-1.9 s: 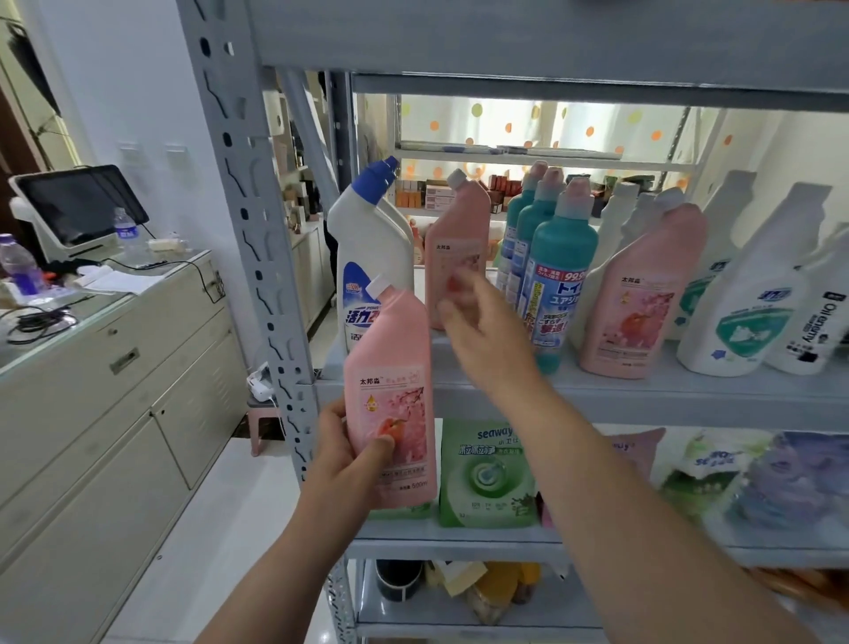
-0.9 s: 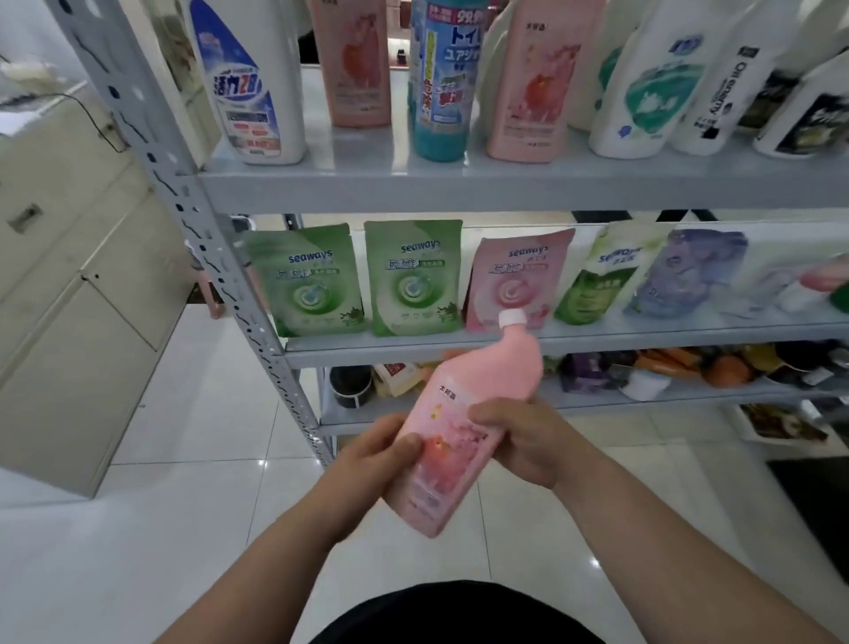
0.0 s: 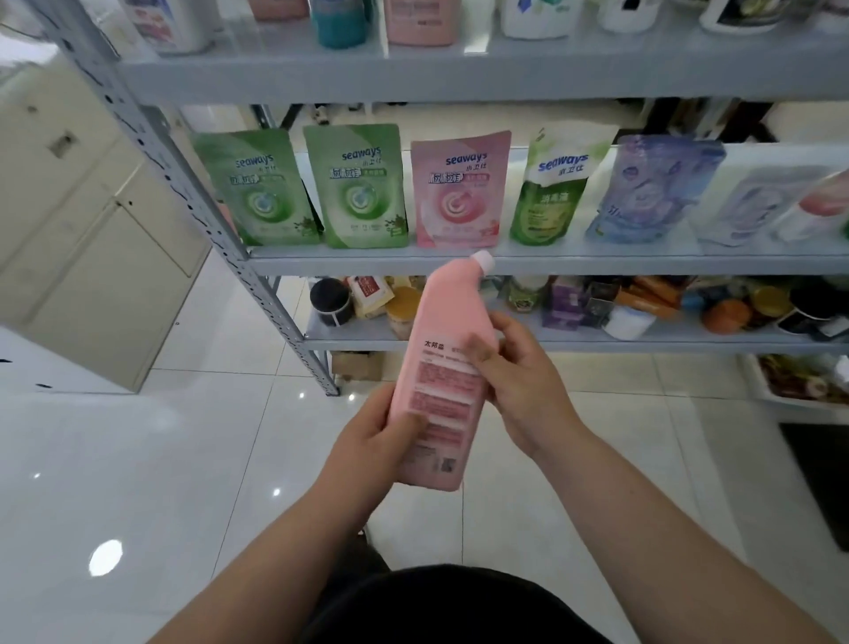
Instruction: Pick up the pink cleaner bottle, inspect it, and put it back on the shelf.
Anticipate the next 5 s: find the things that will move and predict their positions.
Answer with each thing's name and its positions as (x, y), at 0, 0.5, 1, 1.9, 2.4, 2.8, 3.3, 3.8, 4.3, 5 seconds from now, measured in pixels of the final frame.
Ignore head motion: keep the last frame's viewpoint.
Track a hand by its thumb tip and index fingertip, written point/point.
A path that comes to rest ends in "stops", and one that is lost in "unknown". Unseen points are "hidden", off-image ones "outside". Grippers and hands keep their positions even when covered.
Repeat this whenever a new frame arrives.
pink angled-neck cleaner bottle: (444, 376) (363, 400) (321, 326) (299, 318) (313, 303) (310, 311) (270, 301) (215, 262) (235, 143) outside
right hand: (462, 332)/(466, 316) (366, 339)/(383, 340) (249, 345)/(311, 304) (254, 304)/(294, 295) (332, 205)/(334, 238) (314, 175)/(329, 211) (278, 205)/(270, 233) (134, 227)/(208, 177) (140, 150)/(230, 61) outside

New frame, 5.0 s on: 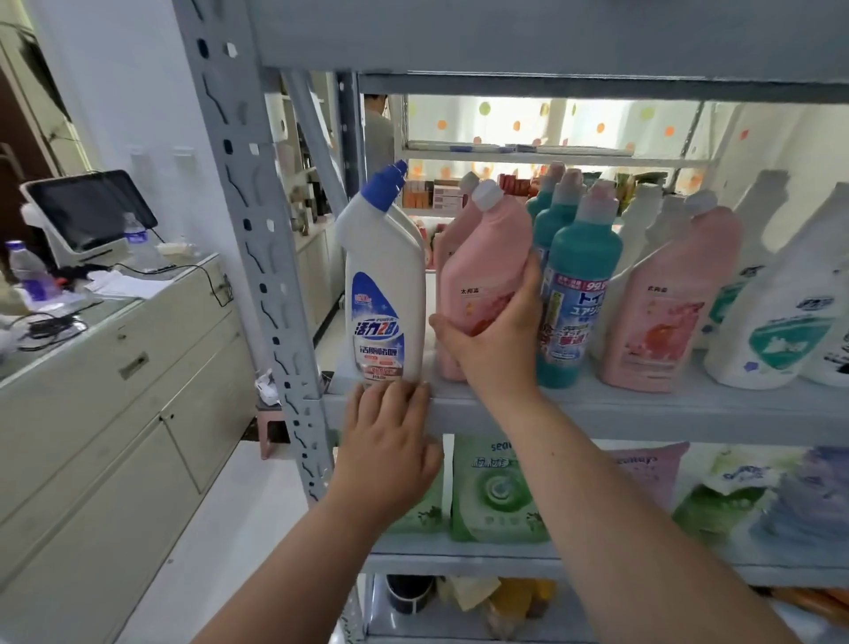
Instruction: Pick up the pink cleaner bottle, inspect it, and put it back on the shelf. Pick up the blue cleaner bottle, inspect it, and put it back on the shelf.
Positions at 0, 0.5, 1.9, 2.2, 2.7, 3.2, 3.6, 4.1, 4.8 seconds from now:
pink angled-neck cleaner bottle: (666, 297) (666, 297) (648, 295) (653, 300) (575, 312) (486, 299) (477, 284) (476, 314) (476, 314)
teal cleaner bottle with pink cap: (576, 292) (576, 292) (576, 292) (576, 292) (576, 292) (576, 292) (574, 291) (596, 305) (774, 605)
left hand: (426, 437)/(413, 395) (423, 455)/(416, 391) (676, 377)/(598, 323) (674, 372)/(630, 341) (586, 399)/(577, 359) (506, 377)/(464, 338) (488, 394)/(510, 335) (524, 403)/(509, 350) (696, 604)/(722, 588)
right hand: (430, 316)/(525, 251) (425, 300)/(516, 253) (694, 450)/(695, 401) (696, 453)/(696, 402) (657, 386)/(661, 359) (564, 360)/(577, 319) (543, 357)/(580, 314) (560, 369)/(601, 325) (806, 593)/(753, 571)

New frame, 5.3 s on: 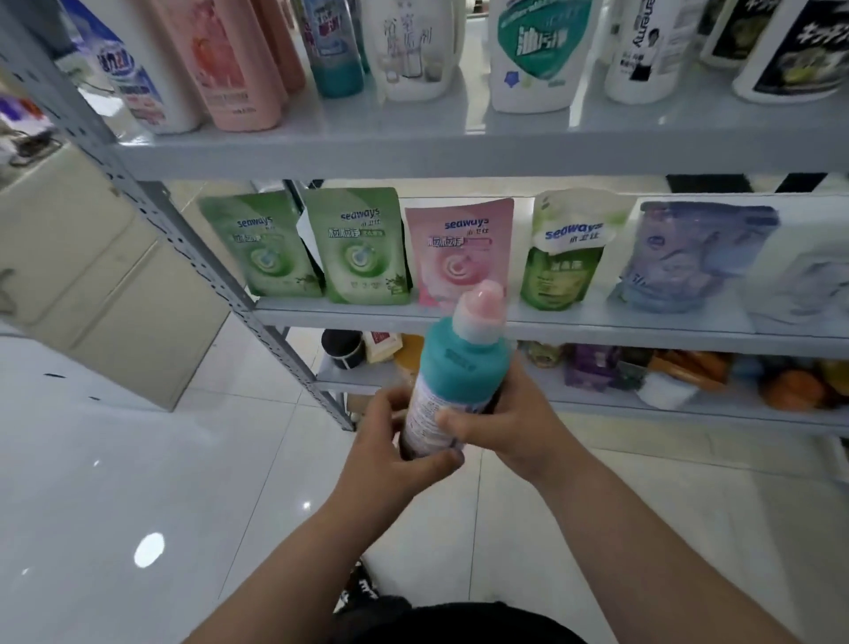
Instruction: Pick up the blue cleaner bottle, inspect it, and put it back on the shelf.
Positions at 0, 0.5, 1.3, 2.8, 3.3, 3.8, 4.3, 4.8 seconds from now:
teal cleaner bottle with pink cap: (455, 376) (425, 401) (294, 393) (176, 372) (246, 227) outside outside outside
teal cleaner bottle with pink cap: (328, 45) (328, 45) (328, 45) (328, 45) (328, 45) (328, 45) outside (284, 3)
left hand: (460, 457)/(428, 398) (408, 411)/(431, 417) (261, 370)/(309, 400) (160, 393)/(252, 432) (215, 279)/(243, 245) (290, 29)/outside (356, 57)/(292, 1) (321, 112)/(274, 35)
right hand: (437, 418)/(442, 350) (423, 371)/(427, 327) (302, 321)/(350, 329) (164, 328)/(207, 296) (269, 240)/(287, 218) (318, 70)/outside (366, 82)/outside (359, 95)/outside

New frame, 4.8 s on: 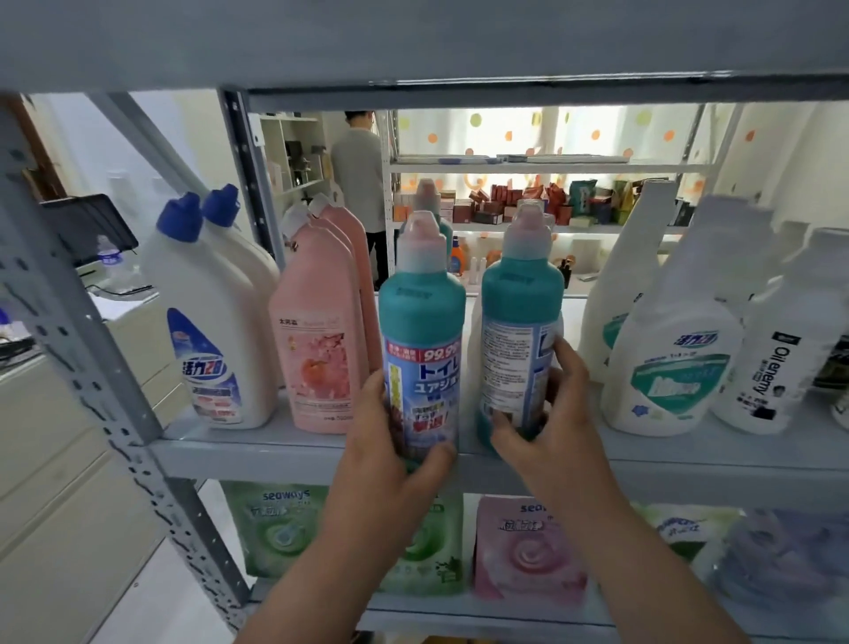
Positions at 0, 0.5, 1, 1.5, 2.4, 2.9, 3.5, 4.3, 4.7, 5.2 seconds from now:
teal cleaner bottle with pink cap: (517, 332) (413, 306) (410, 321) stops
teal cleaner bottle with pink cap: (422, 343) (312, 452) outside outside outside outside outside outside outside (480, 489)
left hand: (449, 444)/(413, 375) (344, 554)/(319, 465) outside outside outside outside outside outside outside (442, 595)/(441, 468)
right hand: (484, 421)/(542, 335) (391, 380)/(441, 303) (265, 642)/(303, 530) outside outside outside outside outside outside (436, 525)/(468, 434)

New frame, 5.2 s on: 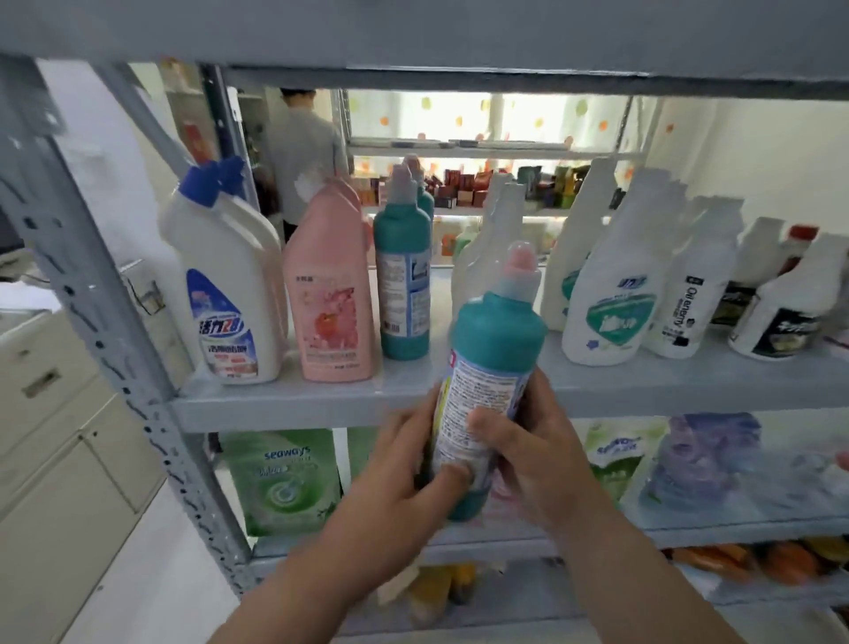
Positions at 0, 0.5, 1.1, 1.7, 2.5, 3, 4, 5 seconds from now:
teal cleaner bottle with pink cap: (486, 388) (498, 291) (496, 281) (497, 285) (487, 285) (424, 295) (410, 258) (405, 282)
teal cleaner bottle with pink cap: (424, 212) (424, 212) (443, 235) (478, 172) (345, 212) (194, 469) (291, 415) (379, 577)
left hand: (466, 460)/(453, 378) (448, 152)/(451, 139) (436, 202)/(425, 186) (452, 197)/(446, 158) (338, 246)/(296, 172) (220, 402)/(190, 357) (303, 373)/(295, 330) (331, 469)/(358, 444)
right hand: (458, 411)/(472, 352) (472, 312)/(494, 262) (464, 303)/(504, 242) (465, 302)/(503, 244) (458, 302)/(495, 250) (395, 315)/(429, 272) (377, 277)/(425, 232) (368, 625)/(381, 543)

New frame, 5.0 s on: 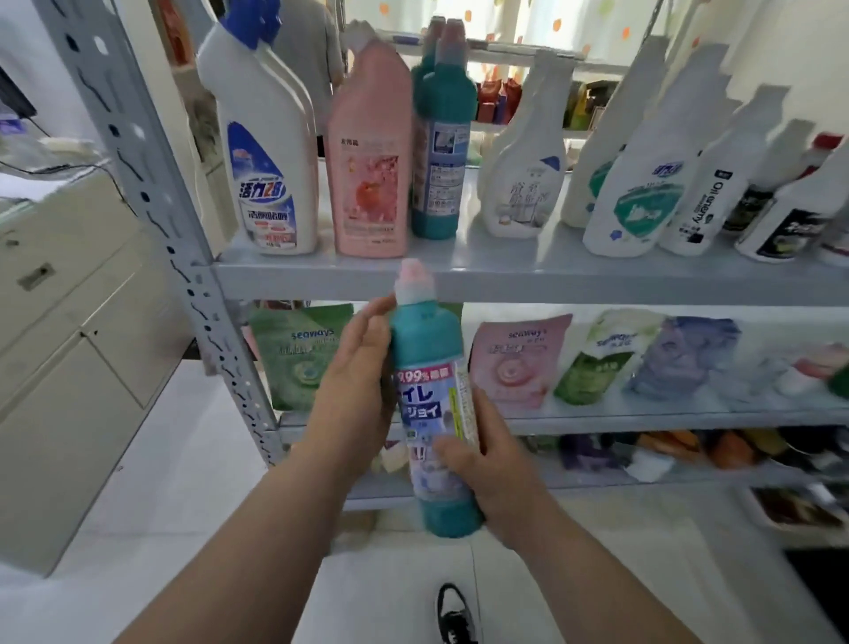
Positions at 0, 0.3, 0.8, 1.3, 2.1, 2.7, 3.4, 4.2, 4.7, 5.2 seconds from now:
teal cleaner bottle with pink cap: (434, 405) (441, 437) (602, 454) (689, 504) (650, 538) (519, 487) (467, 465) (505, 194) (457, 166) (451, 156)
left hand: (389, 318)/(405, 306) (409, 438)/(465, 436) (601, 498)/(583, 453) (727, 530)/(667, 504) (655, 575)/(634, 510) (510, 571)/(476, 491) (453, 540)/(442, 460) (430, 282)/(421, 246) (378, 308)/(359, 268) (379, 313)/(363, 268)
right hand: (422, 442)/(427, 388) (470, 485)/(469, 419) (597, 488)/(605, 421) (697, 488)/(654, 442) (632, 486)/(599, 493) (519, 553)/(503, 433) (475, 438)/(446, 392) (471, 262)/(514, 202) (430, 230)/(480, 169) (415, 220)/(457, 198)

